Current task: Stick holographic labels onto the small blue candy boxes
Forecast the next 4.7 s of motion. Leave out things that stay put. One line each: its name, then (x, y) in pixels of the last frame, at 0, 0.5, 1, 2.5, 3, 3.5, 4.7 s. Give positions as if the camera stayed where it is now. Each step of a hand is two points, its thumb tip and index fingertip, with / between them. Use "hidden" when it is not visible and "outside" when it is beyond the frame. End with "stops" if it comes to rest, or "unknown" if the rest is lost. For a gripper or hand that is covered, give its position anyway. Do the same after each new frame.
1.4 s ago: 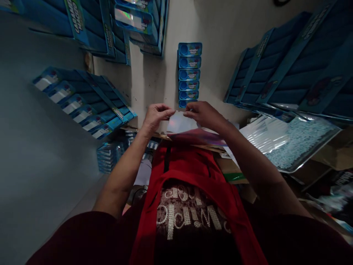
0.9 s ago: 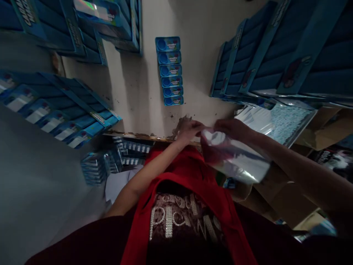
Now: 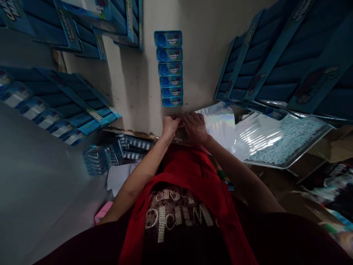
holographic label sheet: (214, 130) (215, 131) (209, 130) (199, 126) stops
left hand: (184, 117)/(183, 117) (185, 118)/(183, 118) (180, 115)/(178, 115) (151, 26)/(155, 45) (158, 46)/(153, 53) (164, 56)/(165, 66) (152, 96)/(149, 101)
right hand: (185, 125)/(181, 116) (188, 129)/(183, 123) (189, 132)/(191, 133) (172, 37)/(174, 45) (172, 26)/(185, 34) (159, 23)/(177, 41) (187, 63)/(194, 66)

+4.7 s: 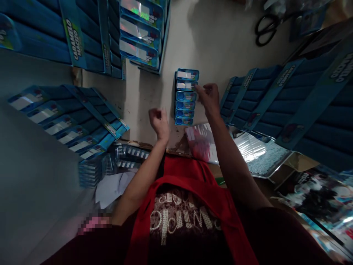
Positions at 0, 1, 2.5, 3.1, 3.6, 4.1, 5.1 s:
holographic label sheet: (203, 143) (211, 145) (205, 145) stops
holographic label strip: hidden hidden (196, 141) (182, 97) stops
holographic label strip: hidden hidden hidden hidden hidden (187, 114) (180, 105)
left hand: (164, 114)/(161, 118) (190, 132)/(190, 134) (186, 136)/(191, 135) (175, 93)/(174, 97) (176, 91)/(174, 96) (188, 112)/(185, 111) (173, 102)/(171, 105)
right hand: (199, 92)/(203, 94) (198, 137)/(192, 129) (199, 142)/(205, 141) (188, 95)/(189, 99) (188, 92)/(197, 94) (186, 100)/(194, 110) (184, 99)/(193, 94)

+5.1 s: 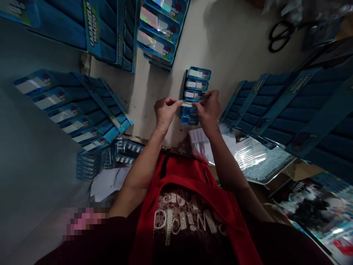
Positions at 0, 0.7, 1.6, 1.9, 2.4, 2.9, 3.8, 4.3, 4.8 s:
holographic label strip: hidden hidden hidden hidden hidden (207, 143) (191, 116) (187, 112) (187, 114)
left hand: (181, 101)/(179, 103) (194, 135)/(194, 131) (197, 132)/(197, 132) (199, 130)/(200, 131) (197, 132)/(199, 132) (197, 134)/(204, 136) (186, 116)/(185, 117) (182, 111)/(180, 112) (177, 108)/(172, 110)
right hand: (193, 99)/(201, 94) (217, 127)/(216, 128) (205, 142)/(201, 138) (209, 146)/(208, 146) (208, 144)/(207, 144) (214, 149)/(217, 151) (197, 115)/(200, 117) (192, 110)/(195, 113) (193, 109)/(203, 117)

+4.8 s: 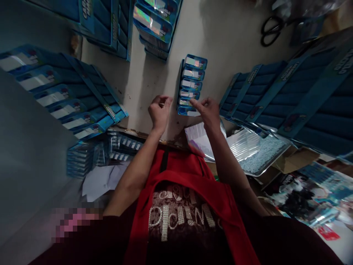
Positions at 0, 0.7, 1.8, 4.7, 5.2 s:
tall pack of blue candy boxes: (306, 103) (306, 103) (306, 103) outside (254, 105)
holographic label strip: (193, 113) (184, 115) (184, 111) hidden hidden
left hand: (175, 97)/(170, 99) (179, 113)/(176, 116) (181, 121)/(180, 122) unknown
right hand: (191, 97)/(201, 106) (190, 114)/(199, 111) (213, 123)/(216, 125) (289, 145)/(283, 140) unknown

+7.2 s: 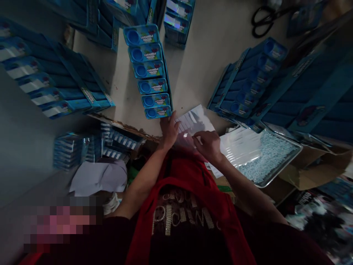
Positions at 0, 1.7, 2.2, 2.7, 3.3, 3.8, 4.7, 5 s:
holographic label sheet: (194, 132) (174, 132) (174, 132) (174, 132) (174, 132) (174, 132) (191, 135) (190, 134)
holographic label strip: hidden (133, 36) (142, 40) (135, 34) stops
holographic label strip: hidden hidden hidden (117, 35) (118, 46) (139, 55) stops
left hand: (180, 120)/(179, 118) (114, 18)/(120, 37) (130, 32)/(131, 46) (129, 45)/(133, 64) (129, 53)/(118, 57) (136, 51)/(137, 68) (187, 116)/(188, 117) (185, 116)/(187, 117)

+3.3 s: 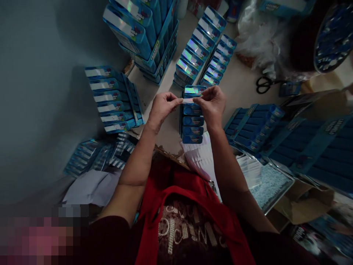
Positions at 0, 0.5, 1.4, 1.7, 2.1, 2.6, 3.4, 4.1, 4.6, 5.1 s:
holographic label strip: hidden hidden hidden hidden hidden (225, 157) (188, 109) stops
holographic label strip: hidden hidden hidden hidden hidden hidden hidden hidden (198, 125) (188, 123)
left hand: (183, 99)/(176, 101) (183, 95)/(177, 103) (201, 140)/(202, 141) (200, 140)/(201, 141) (201, 140)/(201, 139) (219, 152)/(215, 151) (183, 106)/(182, 108) (183, 105)/(178, 106) (198, 129)/(190, 129) (184, 124)/(176, 126)

